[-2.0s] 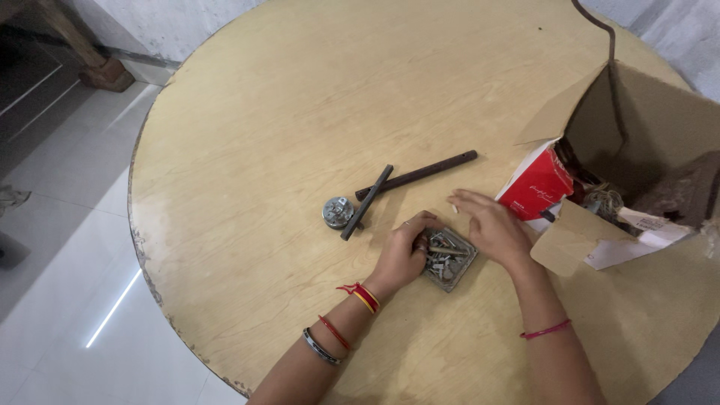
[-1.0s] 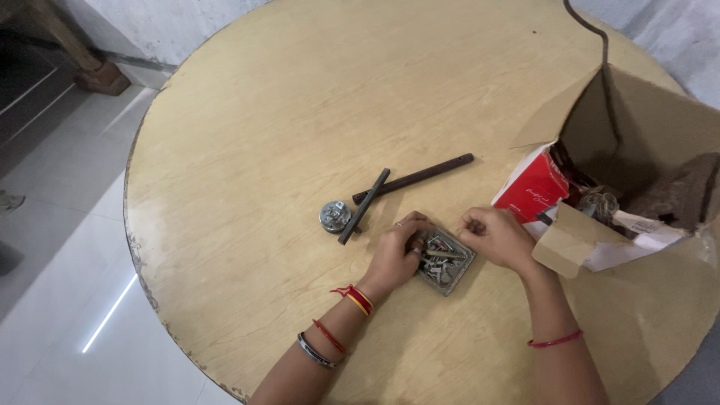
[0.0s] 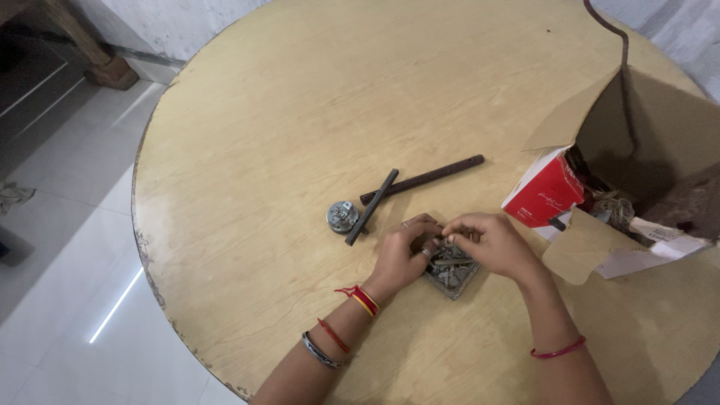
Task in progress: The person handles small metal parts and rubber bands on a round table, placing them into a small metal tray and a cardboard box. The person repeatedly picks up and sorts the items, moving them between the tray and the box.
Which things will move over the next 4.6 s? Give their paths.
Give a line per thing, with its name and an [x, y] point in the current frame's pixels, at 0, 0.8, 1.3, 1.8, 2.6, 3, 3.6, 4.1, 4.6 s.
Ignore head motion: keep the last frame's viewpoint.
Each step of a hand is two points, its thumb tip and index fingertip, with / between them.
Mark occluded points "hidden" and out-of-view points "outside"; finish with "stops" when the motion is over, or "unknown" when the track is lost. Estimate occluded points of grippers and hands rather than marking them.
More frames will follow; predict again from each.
small pale stick-like piece: [443, 237] [428, 223] [431, 228] [436, 225] [444, 221] [430, 219] [434, 224] [421, 227] [427, 224]
left hand: [433, 245]/[438, 234] [421, 220]/[428, 220] [420, 228]/[426, 229] [425, 228]/[431, 229] [438, 235]/[443, 223] [423, 224]/[427, 221] [427, 230]/[440, 227] [426, 233]/[437, 229] [424, 228]/[434, 223]
right hand: [452, 237]/[446, 231] [431, 221]/[429, 217] [437, 221]/[438, 213] [427, 224]/[428, 215] [446, 209]/[445, 209] [438, 216]/[437, 213] [439, 214]/[434, 219] [431, 220]/[427, 212] [430, 215]/[428, 211]

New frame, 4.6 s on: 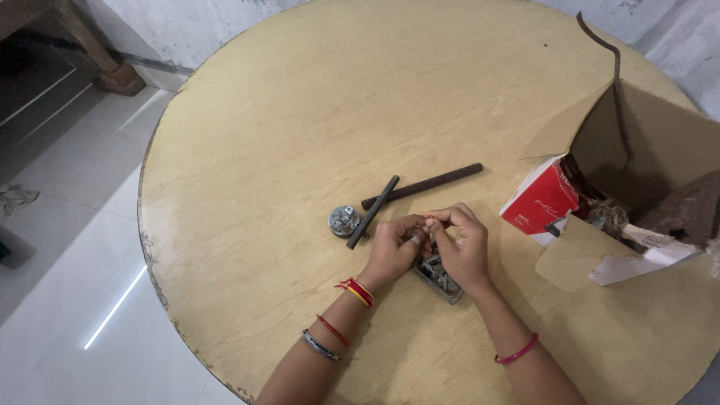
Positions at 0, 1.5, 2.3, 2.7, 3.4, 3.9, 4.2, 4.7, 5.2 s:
left hand: [423, 232]/[433, 227] [424, 244]/[436, 236] [422, 233]/[423, 234] [421, 228]/[418, 230] [418, 224]/[415, 226] [419, 230]/[412, 236] [418, 229]/[414, 238] [423, 233]/[423, 236] [418, 229]/[420, 237]
right hand: [428, 219]/[427, 215] [438, 225]/[440, 234] [431, 219]/[427, 222] [428, 221]/[425, 220] [433, 225]/[423, 218] [425, 231]/[419, 223] [425, 230]/[420, 223] [428, 225]/[427, 222] [424, 221]/[421, 225]

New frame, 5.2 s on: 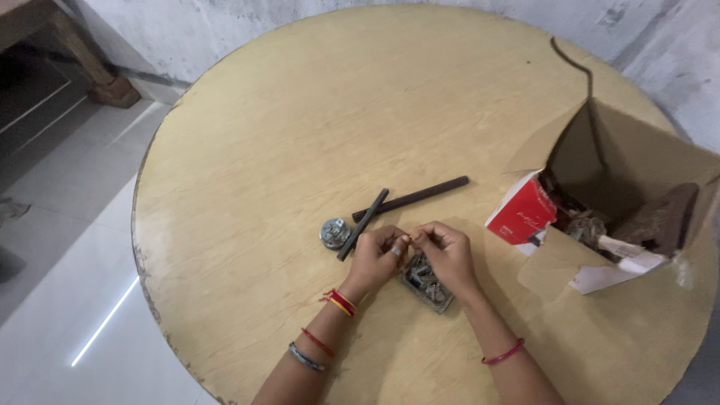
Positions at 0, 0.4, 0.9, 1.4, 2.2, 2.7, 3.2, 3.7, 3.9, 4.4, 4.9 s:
flat grey metal bar: [363, 224] [363, 224] [363, 224] [363, 224] [364, 221] [366, 223] [377, 214] [407, 230] [406, 230] [409, 222] [426, 198]
left hand: [407, 239]/[409, 247] [444, 218]/[452, 214] [549, 206]/[562, 189] [481, 228]/[487, 217] [370, 235]/[364, 202] [365, 235]/[365, 202] [372, 235]/[375, 204] [398, 244]/[410, 221] [408, 238]/[409, 224] [400, 228]/[391, 222] [395, 218]/[382, 195]
right hand: [413, 231]/[410, 235] [456, 219]/[458, 214] [540, 207]/[600, 201] [456, 230]/[496, 199] [436, 226]/[435, 222] [433, 229]/[432, 223] [432, 230]/[431, 224] [440, 223]/[443, 202] [440, 224]/[442, 209] [450, 223]/[456, 211] [454, 223]/[469, 214]

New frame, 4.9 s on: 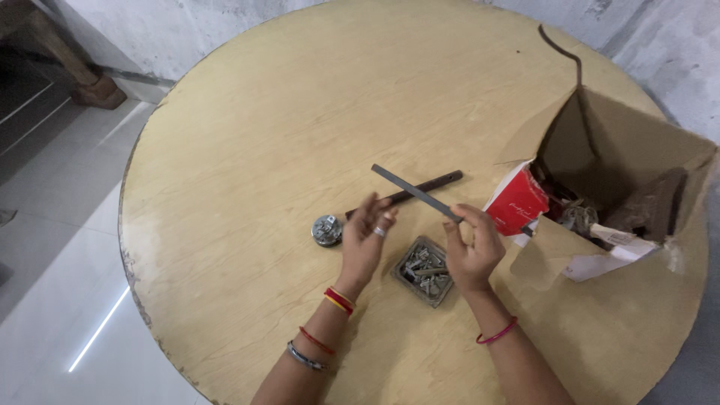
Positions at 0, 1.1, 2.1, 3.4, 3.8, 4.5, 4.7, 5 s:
flat grey metal bar: [417, 194] [482, 173] [575, 187] hidden hidden hidden hidden hidden
rusty brown metal pipe: [405, 195] [405, 195] [405, 195] [405, 195] [399, 197] [407, 207] stops
small square tray of screws: [425, 271] [425, 271] [425, 271] [425, 271] [425, 271] [423, 253] stops
left hand: [388, 215]/[375, 192] [460, 227]/[464, 180] [563, 228]/[570, 188] [521, 222]/[533, 204] [390, 222]/[385, 199] [384, 239]/[380, 218] [391, 241]/[386, 218] [390, 240]/[388, 219]
right hand: [446, 217]/[460, 208] [458, 222]/[471, 214] [510, 227]/[511, 222] [516, 222]/[515, 199] [405, 258]/[409, 215] [415, 273]/[403, 216] [415, 261]/[409, 221] [438, 233]/[426, 225]

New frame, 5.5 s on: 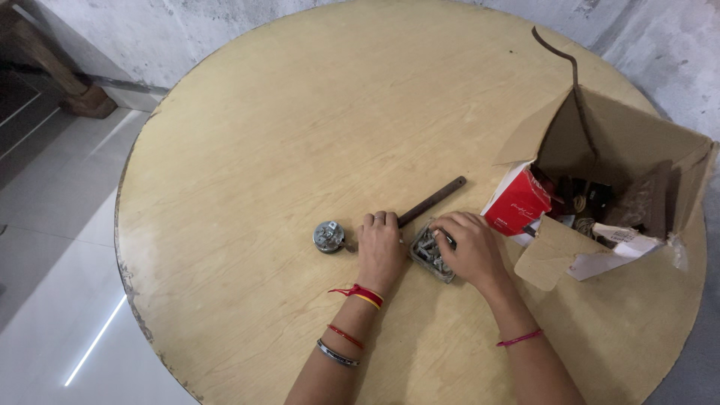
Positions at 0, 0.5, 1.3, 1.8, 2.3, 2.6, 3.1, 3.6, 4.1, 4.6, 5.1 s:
rusty brown metal pipe: [414, 213] [418, 201] [497, 185] [541, 175] [555, 184] [559, 185] [561, 185] [568, 190] [572, 197] [580, 195] [591, 200]
small square tray of screws: [438, 251] [439, 251] [455, 246] stops
left hand: [400, 237]/[394, 223] [400, 231]/[394, 219] [447, 237]/[449, 210] [468, 238]/[464, 214] [525, 230]/[524, 207] [536, 231]/[556, 206] [529, 208]/[545, 191] [534, 211]/[550, 195] [584, 227]/[581, 200] [598, 265]/[620, 207] [582, 262]/[615, 212]
right hand: [439, 232]/[435, 226] [443, 227]/[438, 221] [474, 207]/[466, 202] [517, 194]/[514, 177] [546, 195]/[570, 173] [553, 208]/[568, 171] [554, 202]/[560, 189] [562, 202]/[577, 185] [553, 219]/[536, 218] [559, 239]/[560, 229] [542, 240]/[542, 227]

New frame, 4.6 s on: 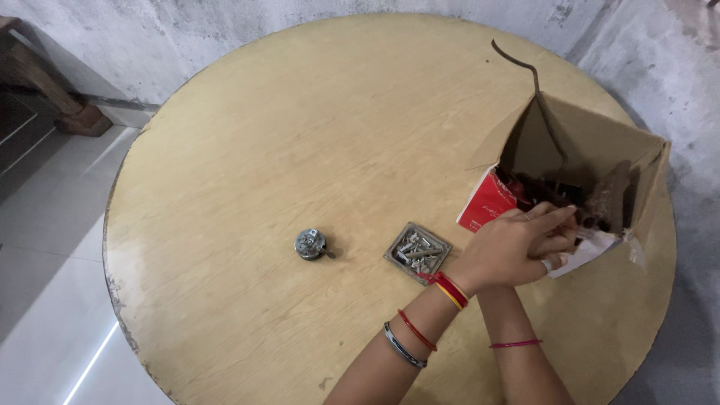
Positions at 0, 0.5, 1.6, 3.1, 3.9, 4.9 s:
round metal bicycle bell: [311, 244] [311, 244] [311, 244] [340, 232] [392, 231] [385, 238]
small square tray of screws: [417, 252] [417, 252] [417, 252] [407, 252] [392, 253] [392, 254]
left hand: [554, 267]/[572, 209] [540, 264]/[567, 214] [560, 269]/[584, 219] [350, 234]/[349, 214] [383, 231]/[393, 219] [382, 228]/[398, 224]
right hand: [530, 242]/[530, 233] [516, 244]/[515, 232] [482, 229]/[489, 212] [368, 260]/[372, 240] [381, 256]/[399, 218] [374, 260]/[394, 216]

